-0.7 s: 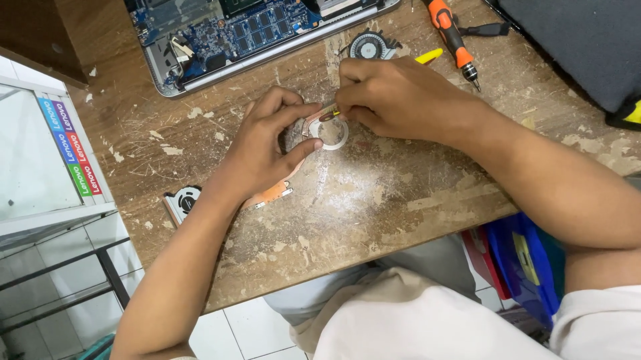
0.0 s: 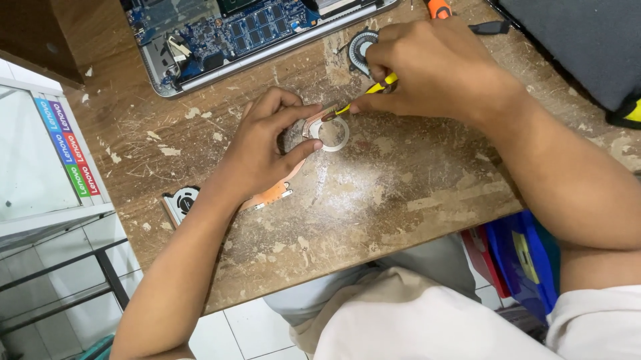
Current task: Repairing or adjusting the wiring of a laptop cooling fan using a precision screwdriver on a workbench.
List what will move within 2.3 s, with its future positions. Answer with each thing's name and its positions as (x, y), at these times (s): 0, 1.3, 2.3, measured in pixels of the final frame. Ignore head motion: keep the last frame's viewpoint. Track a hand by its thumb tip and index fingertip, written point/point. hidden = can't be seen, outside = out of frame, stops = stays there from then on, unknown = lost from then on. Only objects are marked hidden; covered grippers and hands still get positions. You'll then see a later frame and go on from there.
yellow-handled precision tool: (382, 85) (353, 107) (382, 94)
right hand: (357, 107)/(393, 78) (327, 126)/(355, 105) (352, 119)/(400, 99)

